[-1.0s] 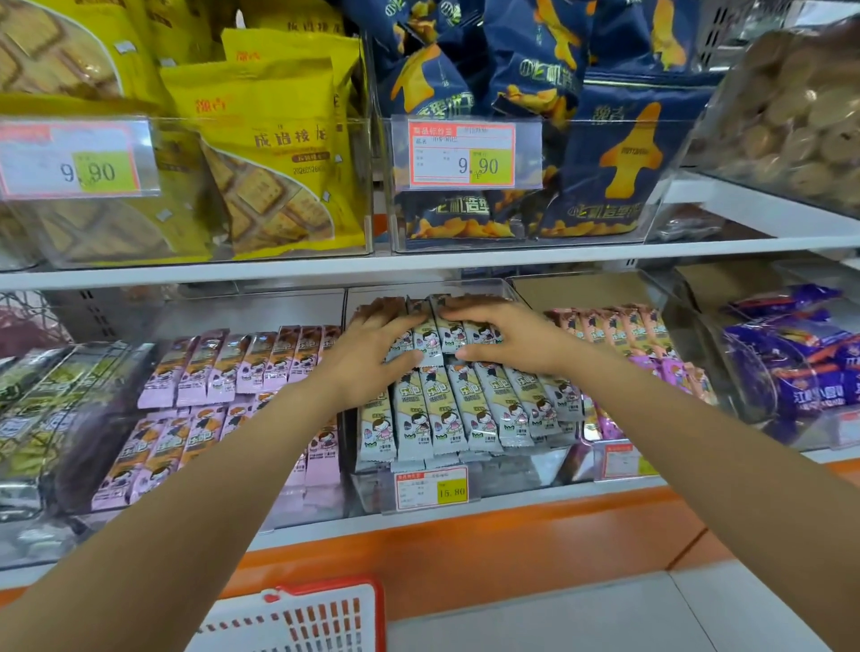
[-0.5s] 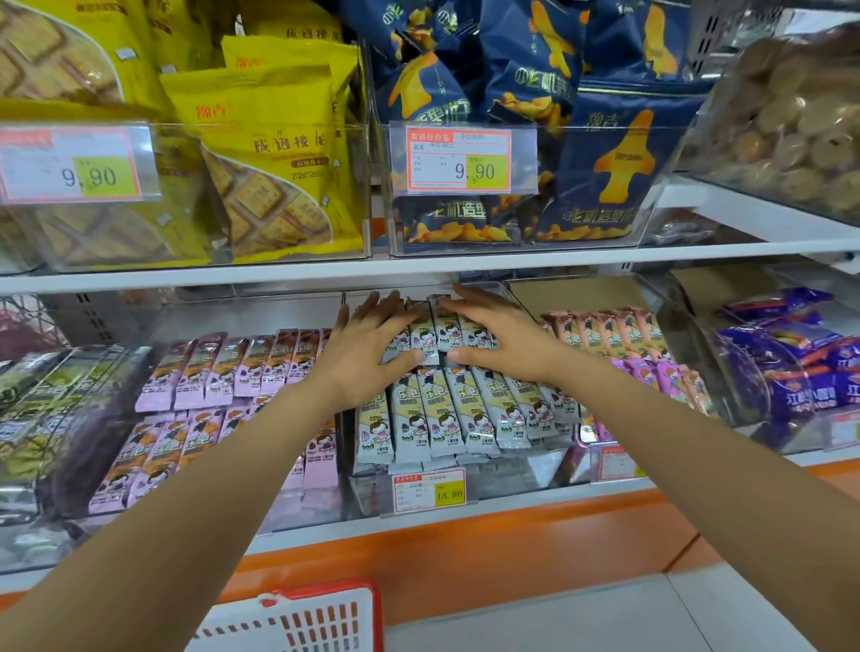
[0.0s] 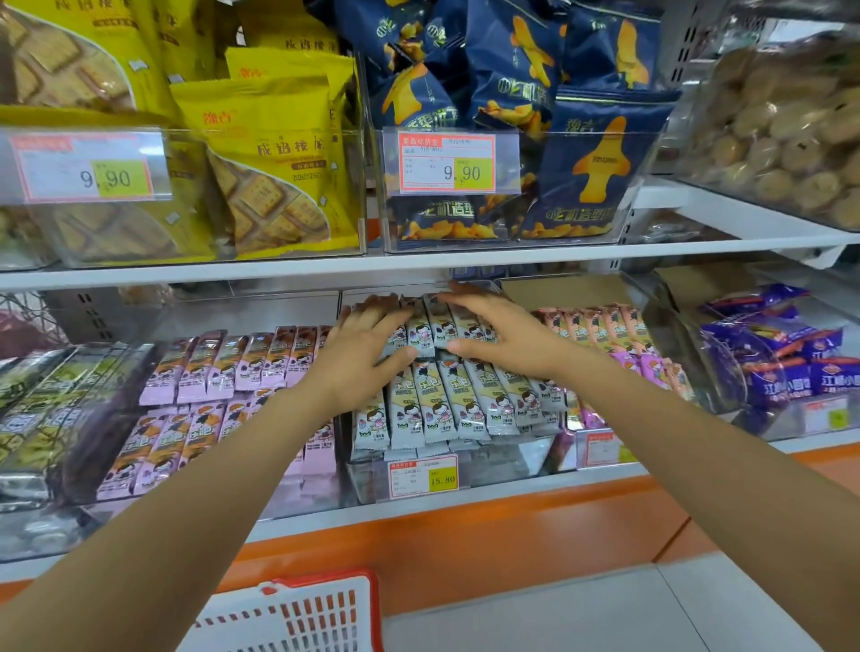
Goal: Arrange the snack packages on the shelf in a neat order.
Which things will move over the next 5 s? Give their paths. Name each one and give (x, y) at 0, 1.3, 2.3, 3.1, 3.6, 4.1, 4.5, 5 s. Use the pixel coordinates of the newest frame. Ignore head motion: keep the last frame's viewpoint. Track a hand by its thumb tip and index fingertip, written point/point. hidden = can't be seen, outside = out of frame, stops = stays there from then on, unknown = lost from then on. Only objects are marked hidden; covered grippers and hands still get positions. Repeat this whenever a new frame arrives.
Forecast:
bunch of pink snack bars: (242, 363) (242, 363) (242, 363) (250, 363) (255, 360) (263, 358) (266, 356) (252, 361)
left hand: (421, 346)/(411, 311) (461, 424)/(447, 379) (260, 468)/(257, 407) (83, 447)/(101, 389) (94, 442)/(103, 400) (93, 439)/(103, 397) (102, 431)/(108, 396) (188, 391)/(208, 342)
right hand: (447, 344)/(439, 296) (495, 421)/(490, 363) (277, 457)/(266, 403) (197, 398)/(187, 351) (164, 404)/(161, 347) (159, 397)/(157, 346) (183, 400)/(183, 343) (225, 389)/(232, 333)

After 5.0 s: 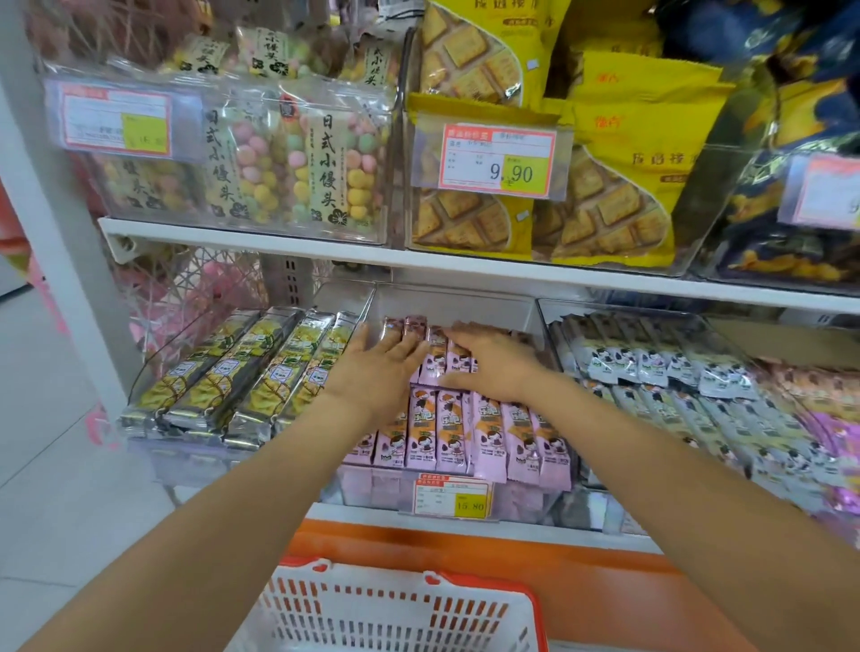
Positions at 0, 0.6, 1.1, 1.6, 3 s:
bunch of pink snack bars: (446, 352) (444, 352) (468, 351) stops
left hand: (410, 372)/(430, 329) (417, 376)/(424, 328) (248, 377)/(236, 351) (210, 394)/(206, 375) (212, 416)/(244, 381)
right hand: (437, 377)/(441, 323) (448, 366)/(450, 325) (309, 389)/(313, 330) (247, 443)/(269, 354) (239, 442)/(248, 369)

